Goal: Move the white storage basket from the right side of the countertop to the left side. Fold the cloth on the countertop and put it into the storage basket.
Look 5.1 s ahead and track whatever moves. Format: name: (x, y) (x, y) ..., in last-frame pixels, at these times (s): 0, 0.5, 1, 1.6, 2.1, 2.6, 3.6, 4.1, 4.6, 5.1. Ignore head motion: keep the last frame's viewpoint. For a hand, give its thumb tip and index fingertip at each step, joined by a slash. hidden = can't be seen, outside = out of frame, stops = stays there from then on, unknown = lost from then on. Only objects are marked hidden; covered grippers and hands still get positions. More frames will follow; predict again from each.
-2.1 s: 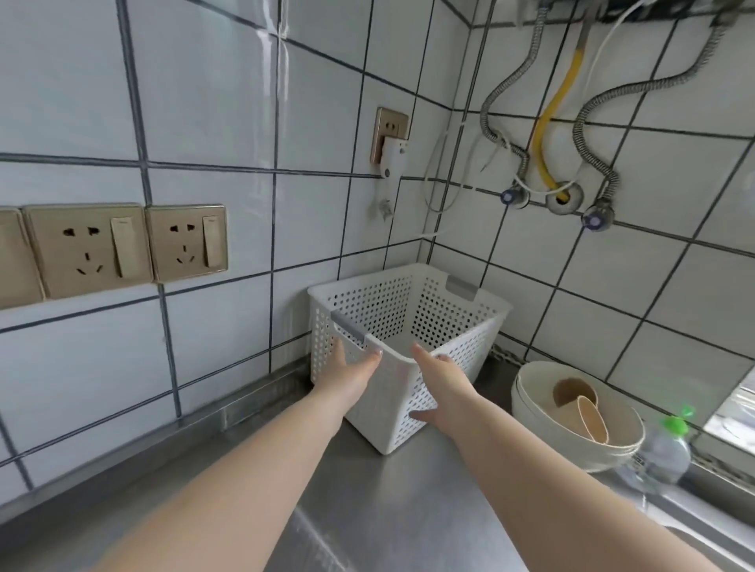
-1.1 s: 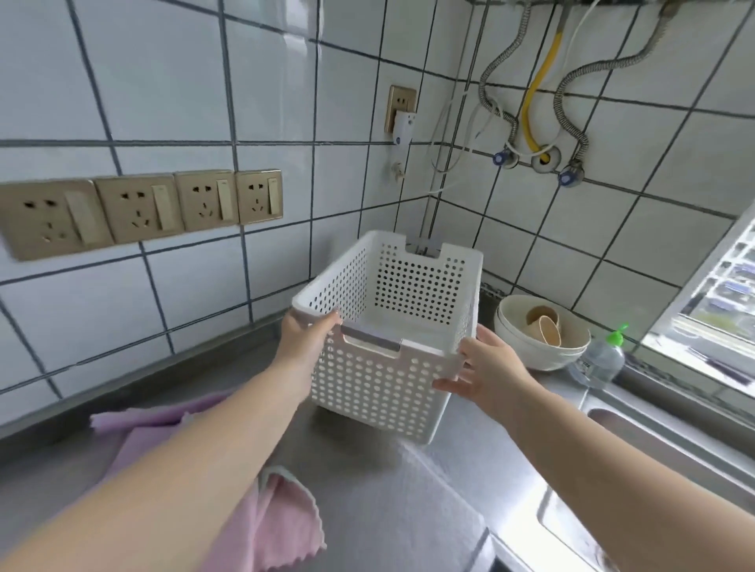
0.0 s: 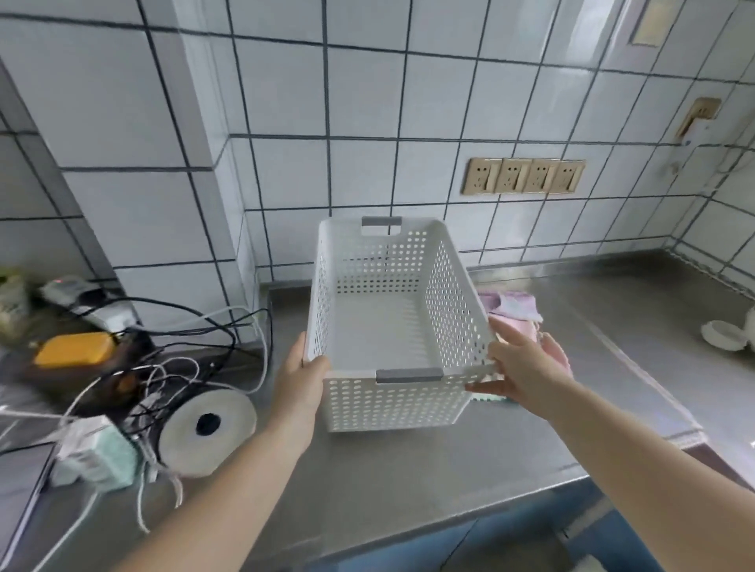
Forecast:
white perforated storage basket: (392, 324) (326, 335) (315, 314) (311, 303) (310, 311) (310, 311) hidden hidden hidden hidden
left hand: (329, 364)/(327, 326) (266, 375)/(272, 335) (259, 352)/(266, 315) (257, 335)/(260, 305) (288, 341)/(263, 301) (416, 464)/(416, 412) unknown
right hand: (489, 357)/(476, 317) (414, 349)/(404, 322) (399, 329)/(392, 301) (384, 309)/(376, 293) (426, 345)/(444, 322) (536, 556)/(586, 514) unknown

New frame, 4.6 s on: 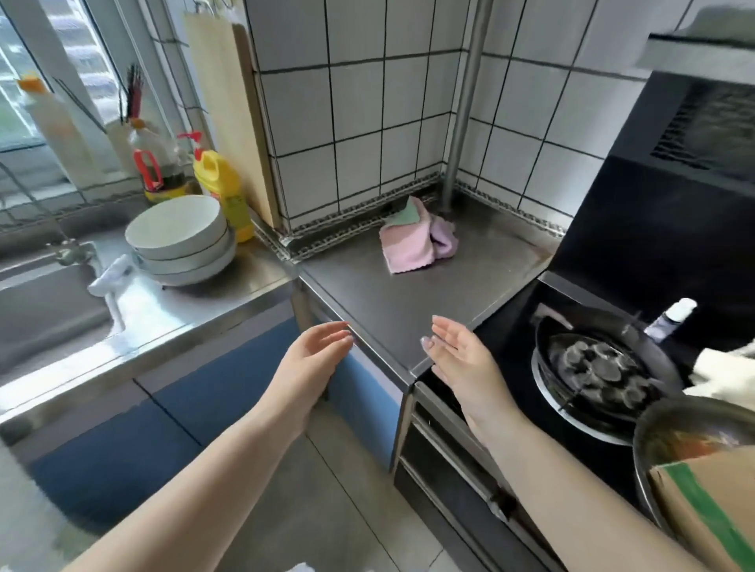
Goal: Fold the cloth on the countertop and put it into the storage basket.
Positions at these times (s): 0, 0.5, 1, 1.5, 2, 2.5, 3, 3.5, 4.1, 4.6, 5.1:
green and pink cloth: (406, 238) (406, 238) (406, 238) (413, 233) (428, 203) (456, 143) (403, 273) (386, 304) (396, 311) stops
left hand: (349, 336)/(348, 319) (364, 248)/(365, 242) (379, 235)/(389, 233) (393, 219)/(402, 215) (409, 156)/(415, 156) (422, 97)/(417, 99) (351, 259)/(359, 261) (343, 275)/(342, 273) (364, 265)/(365, 256) (369, 265)/(369, 258) (383, 301)/(394, 298)
right hand: (421, 339)/(429, 314) (407, 257)/(414, 247) (385, 254)/(395, 250) (392, 263)/(400, 261) (478, 181)/(477, 171) (527, 127)/(527, 135) (435, 317)/(435, 316) (434, 328)/(432, 336) (457, 313)/(458, 319) (461, 310)/(467, 314) (389, 310)/(402, 306)

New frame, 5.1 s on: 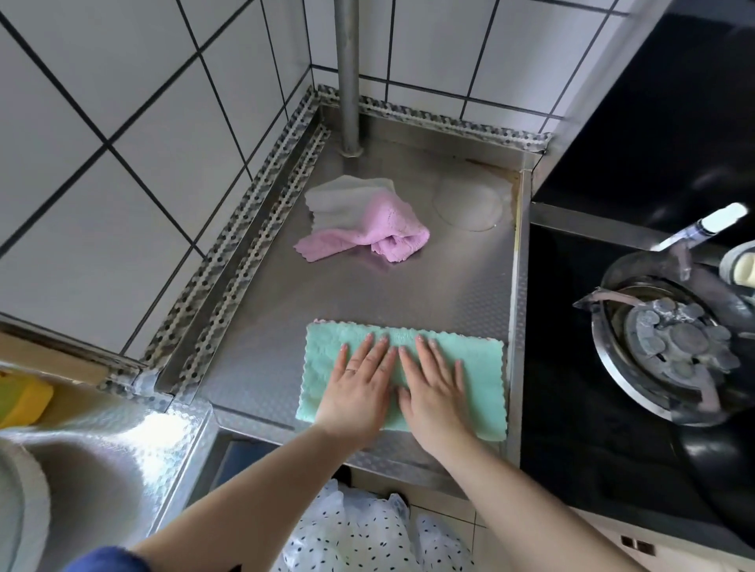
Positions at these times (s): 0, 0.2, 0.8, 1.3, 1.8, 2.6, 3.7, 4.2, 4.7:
green and pink cloth: (403, 380) (401, 379) (398, 382) (390, 394) (391, 406) (399, 340) (389, 342) (391, 344) (299, 351)
left hand: (385, 387)/(387, 359) (389, 386)/(375, 352) (395, 434)/(398, 435) (333, 387)/(336, 391) (321, 462)/(362, 424) (364, 329)/(354, 331) (380, 350)/(363, 302) (341, 338)/(338, 333) (257, 332)/(253, 306)
right hand: (400, 392)/(402, 362) (415, 394)/(427, 356) (427, 375)/(404, 374) (454, 407)/(426, 395) (452, 506)/(409, 441) (436, 315)/(436, 330) (391, 354)/(411, 317) (431, 343)/(443, 323) (341, 360)/(354, 355)

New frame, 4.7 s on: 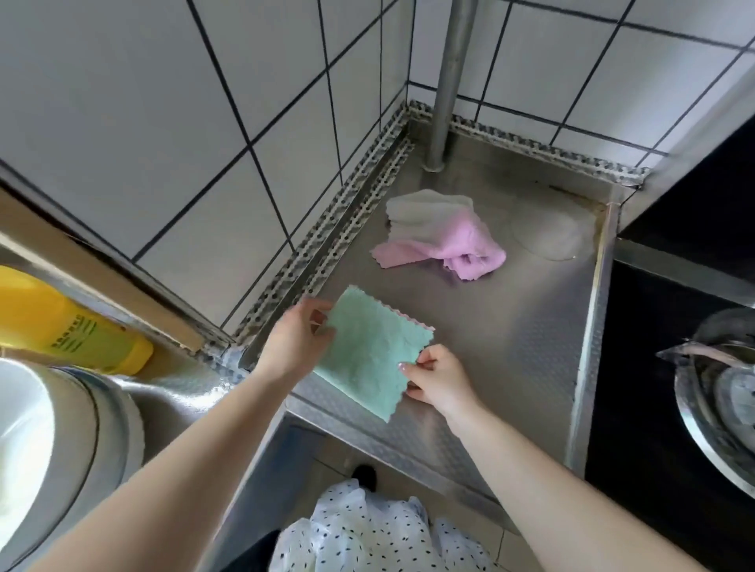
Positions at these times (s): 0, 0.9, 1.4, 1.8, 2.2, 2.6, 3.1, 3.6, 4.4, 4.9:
green and pink cloth: (368, 351) (329, 368) (326, 357) stops
purple and grey cloth: (439, 236) (439, 236) (430, 229) (436, 247) (459, 234) (522, 131) (508, 287) (488, 379) (478, 356) (475, 357)
left hand: (330, 327)/(329, 302) (330, 342)/(334, 305) (390, 249)/(396, 236) (400, 253)/(393, 251) (411, 188)/(411, 184) (478, 20)/(482, 21) (444, 296)/(434, 290) (420, 367)/(413, 362) (418, 299)/(408, 295) (470, 359)/(466, 331)
right hand: (402, 367)/(417, 364) (397, 321)/(405, 323) (464, 249)/(459, 242) (470, 254)/(468, 242) (520, 211)/(527, 209) (688, 90)/(686, 89) (626, 339)/(623, 342) (599, 416)/(595, 414) (576, 332)/(565, 328) (463, 381)/(469, 339)

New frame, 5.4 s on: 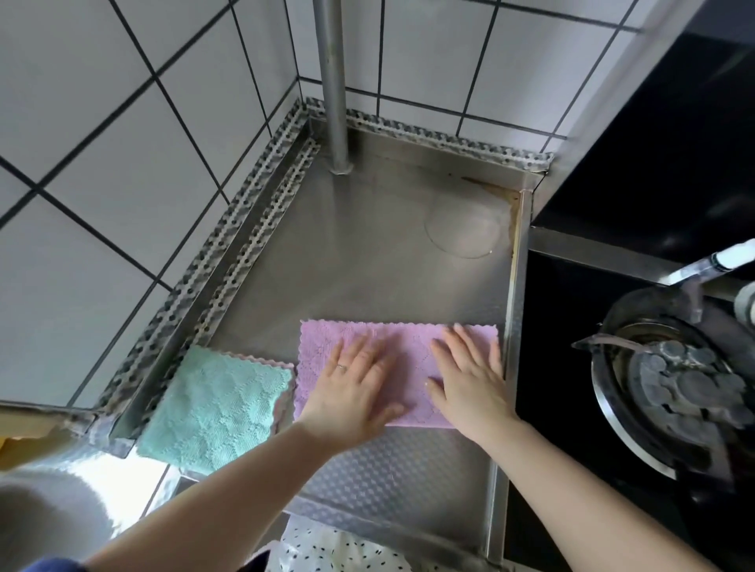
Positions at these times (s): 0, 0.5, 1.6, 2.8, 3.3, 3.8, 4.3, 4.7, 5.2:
purple and grey cloth: (401, 374) (396, 380) (389, 402) (404, 337) (402, 341) (401, 340) (360, 356) (231, 407) (226, 407)
left hand: (403, 406)/(385, 364) (364, 424)/(369, 416) (343, 441)/(359, 422) (373, 336)/(377, 314) (390, 338)/(390, 299) (350, 335)/(357, 318) (312, 341)/(314, 316) (159, 401)/(174, 365) (150, 415)/(169, 376)
right hand: (430, 379)/(434, 349) (428, 363)/(412, 360) (435, 446)/(427, 440) (443, 329)/(442, 310) (410, 353)/(425, 315) (442, 343)/(450, 327) (402, 357)/(403, 338) (276, 406)/(280, 387) (269, 398)/(282, 381)

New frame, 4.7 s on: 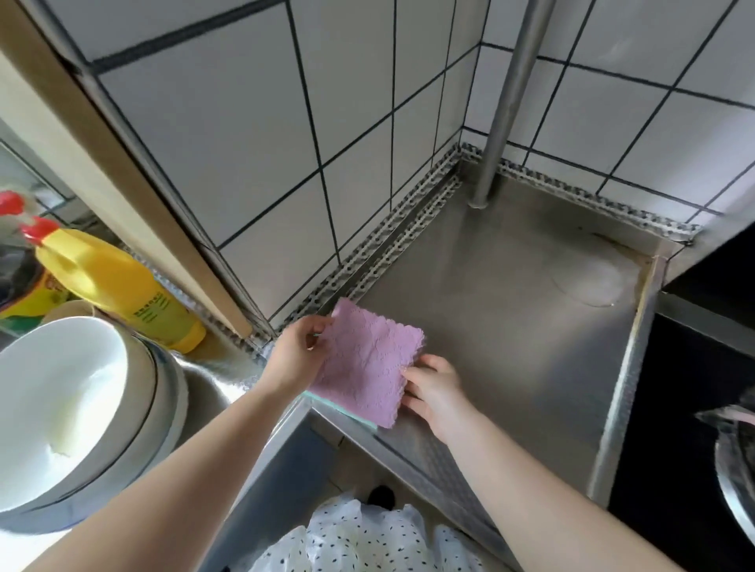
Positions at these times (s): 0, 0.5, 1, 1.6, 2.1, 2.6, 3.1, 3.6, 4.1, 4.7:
purple and grey cloth: (366, 362) (355, 364) (358, 362) (360, 366) (396, 378) (587, 558) outside hidden hidden hidden
left hand: (318, 339)/(332, 317) (304, 350)/(321, 326) (343, 376)/(346, 346) (328, 356)/(327, 328) (364, 350)/(360, 327) (580, 520)/(559, 481) outside unknown
right hand: (400, 372)/(406, 358) (389, 368)/(400, 358) (363, 405)/(373, 380) (388, 380)/(399, 370) (423, 370)/(419, 371) outside/(615, 555) outside unknown

